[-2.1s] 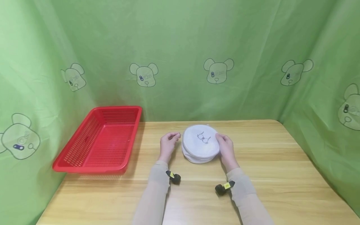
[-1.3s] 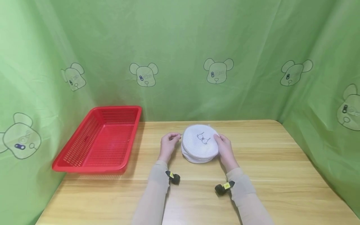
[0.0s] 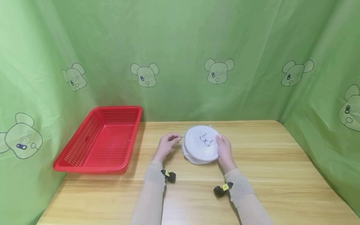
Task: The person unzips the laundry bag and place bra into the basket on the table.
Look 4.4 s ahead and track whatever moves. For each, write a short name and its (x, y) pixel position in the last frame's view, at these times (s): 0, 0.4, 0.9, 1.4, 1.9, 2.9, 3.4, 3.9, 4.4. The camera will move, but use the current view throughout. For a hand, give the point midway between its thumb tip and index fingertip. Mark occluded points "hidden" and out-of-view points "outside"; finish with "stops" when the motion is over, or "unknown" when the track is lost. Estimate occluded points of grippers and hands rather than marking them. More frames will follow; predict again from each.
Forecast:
left hand: (189, 137) (189, 138) (190, 141) (190, 142) (191, 144) (189, 139) stops

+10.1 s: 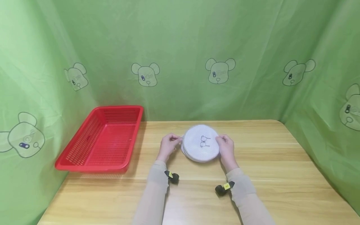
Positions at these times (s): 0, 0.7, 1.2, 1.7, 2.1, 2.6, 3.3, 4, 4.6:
left hand: (190, 138) (192, 141) (192, 142) (192, 143) stops

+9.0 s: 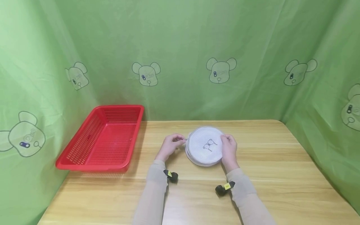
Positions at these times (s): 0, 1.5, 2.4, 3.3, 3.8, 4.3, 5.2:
left hand: (194, 140) (195, 142) (195, 143) (196, 145) (197, 148) (197, 146) (192, 141)

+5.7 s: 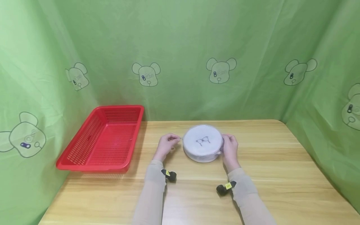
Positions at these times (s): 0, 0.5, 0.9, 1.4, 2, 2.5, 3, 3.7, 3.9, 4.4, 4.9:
right hand: (231, 135) (228, 134) (224, 135) (223, 137) (223, 138) (225, 137) (229, 137) (230, 137) stops

